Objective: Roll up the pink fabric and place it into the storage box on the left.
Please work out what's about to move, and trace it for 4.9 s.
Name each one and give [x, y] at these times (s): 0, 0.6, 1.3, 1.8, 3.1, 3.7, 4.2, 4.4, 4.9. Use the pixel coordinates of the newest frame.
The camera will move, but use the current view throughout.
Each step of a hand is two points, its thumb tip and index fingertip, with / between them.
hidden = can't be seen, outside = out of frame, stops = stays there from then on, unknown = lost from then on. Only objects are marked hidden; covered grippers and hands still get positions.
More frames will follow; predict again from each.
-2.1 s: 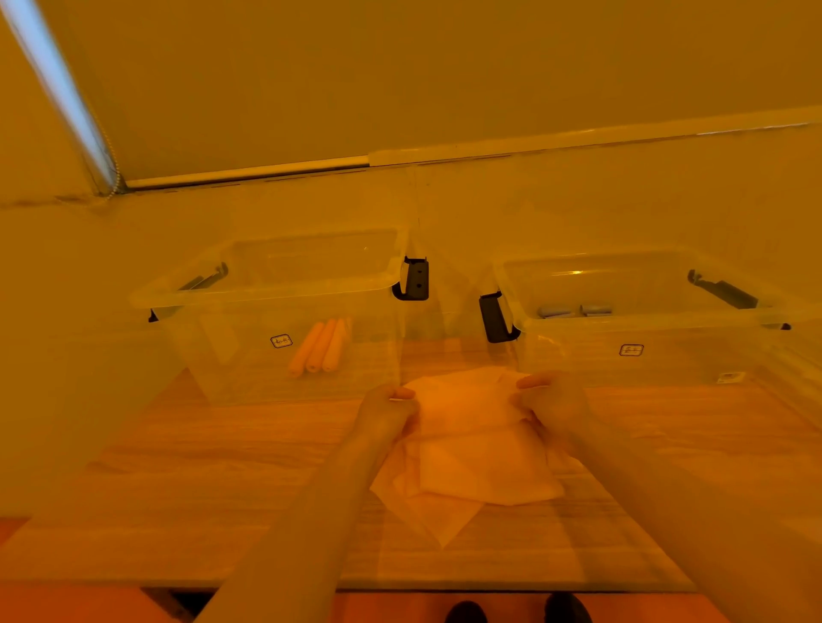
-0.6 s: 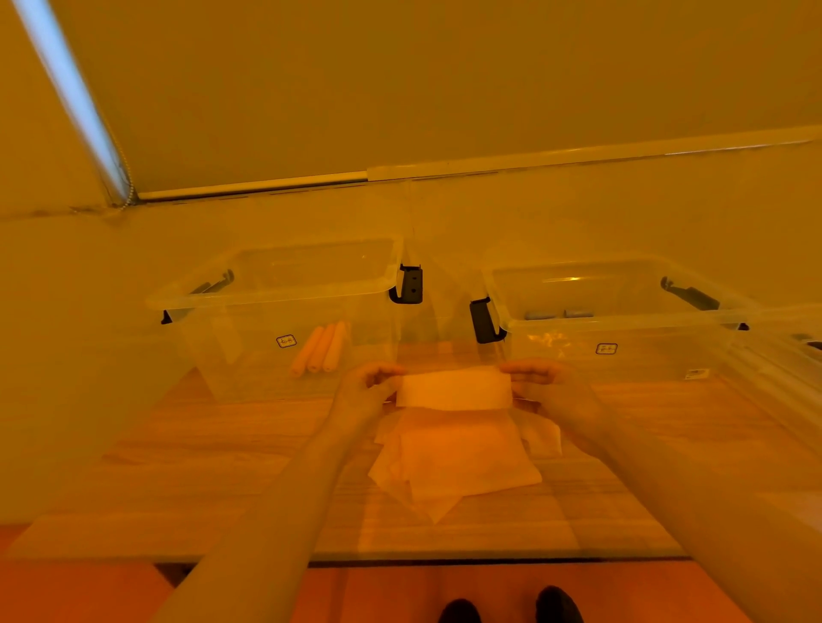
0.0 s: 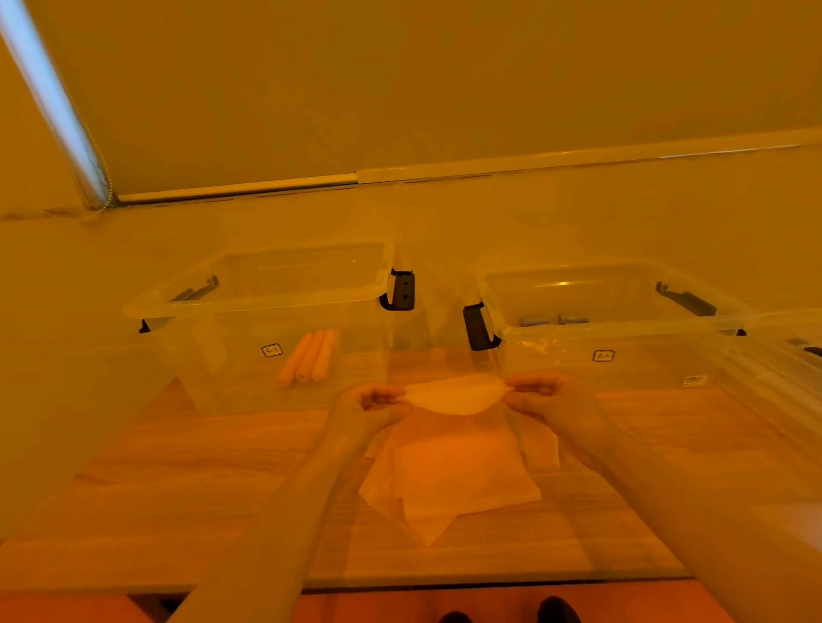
left hand: [405, 409]/[402, 392] [403, 396]/[398, 396] [406, 397]/[405, 387] [405, 395]/[405, 389] [406, 394]/[409, 388] [398, 389]/[396, 384] [407, 396]/[408, 384] [407, 394]/[409, 388] [401, 392]/[406, 387]
right hand: [506, 398]/[504, 379] [494, 384]/[497, 381] stops

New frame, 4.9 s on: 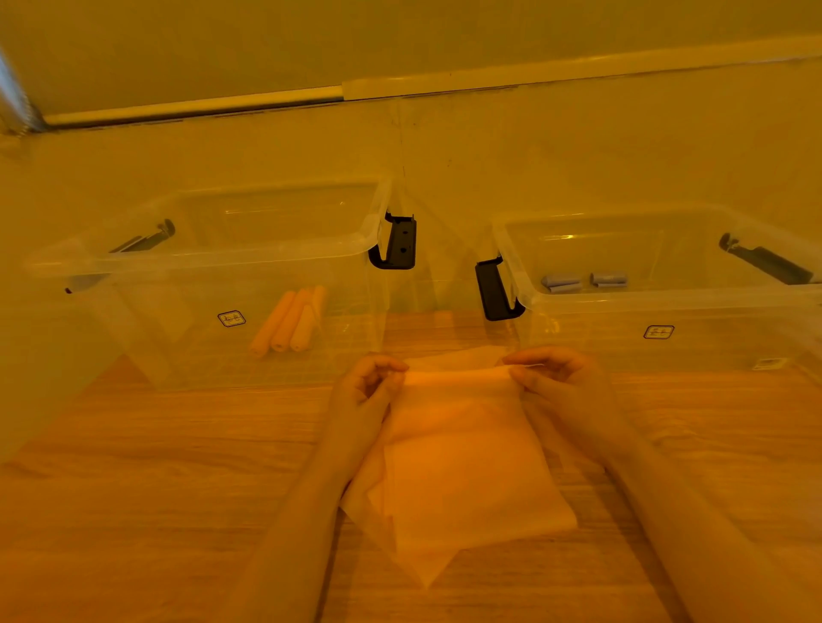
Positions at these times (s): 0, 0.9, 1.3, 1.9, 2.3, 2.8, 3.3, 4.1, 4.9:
left hand: [396, 372]/[402, 367] [396, 371]/[401, 363] [409, 382]/[410, 368] [402, 375]/[406, 370] [410, 383]/[410, 366] [406, 376]/[406, 364] [409, 385]/[409, 372] stops

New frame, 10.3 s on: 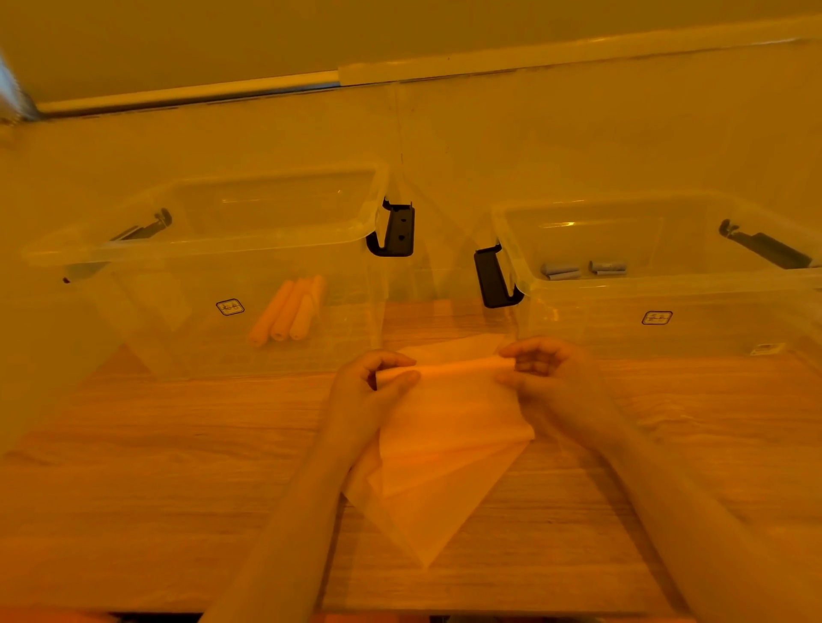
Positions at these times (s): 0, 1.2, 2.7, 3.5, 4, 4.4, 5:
left hand: [414, 371]/[411, 363] [409, 361]/[404, 355] [409, 362]/[408, 353] [406, 364]/[406, 359] [410, 370]/[406, 357] [411, 370]/[407, 350] [409, 362]/[407, 346]
right hand: [498, 376]/[498, 354] [504, 363]/[501, 354] [509, 357]/[508, 345] [509, 357]/[506, 346] [510, 357]/[510, 345] [505, 360]/[508, 346] [502, 368]/[499, 350]

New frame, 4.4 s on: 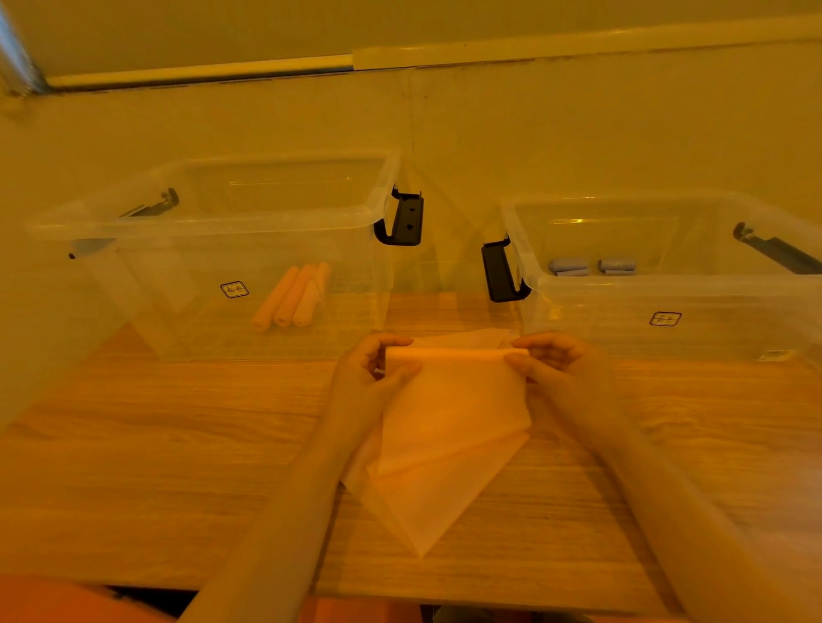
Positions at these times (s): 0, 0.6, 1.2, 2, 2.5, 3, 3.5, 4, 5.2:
left hand: [414, 360]/[411, 340] [413, 352]/[412, 336] [415, 361]/[415, 344] [414, 358]/[415, 344] [411, 355]/[417, 353] [417, 379]/[416, 352] [405, 353]/[408, 334] [412, 364]/[414, 347] [408, 360]/[411, 344]

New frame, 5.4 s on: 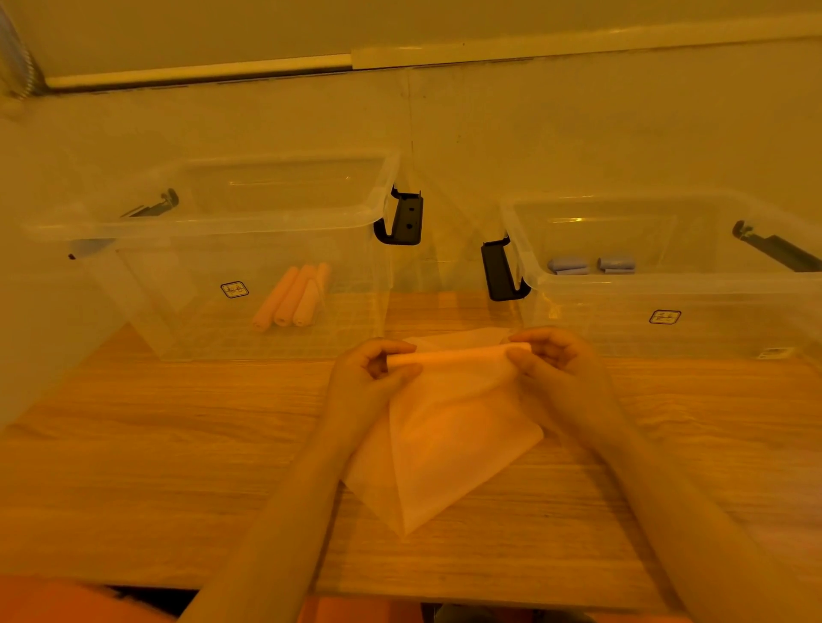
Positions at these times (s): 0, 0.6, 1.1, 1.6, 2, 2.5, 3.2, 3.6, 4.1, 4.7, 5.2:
pink fabric strip: [453, 405] [455, 405] [454, 404] [451, 401] [451, 400] [449, 397] [445, 395] stops
right hand: [512, 347]/[511, 331] [508, 354]/[508, 340] [503, 360]/[505, 342] [503, 357]/[503, 341] [503, 359]/[504, 341] [506, 353]/[503, 337] [505, 351]/[504, 341] [502, 353]/[505, 338] [502, 356]/[508, 336] stops

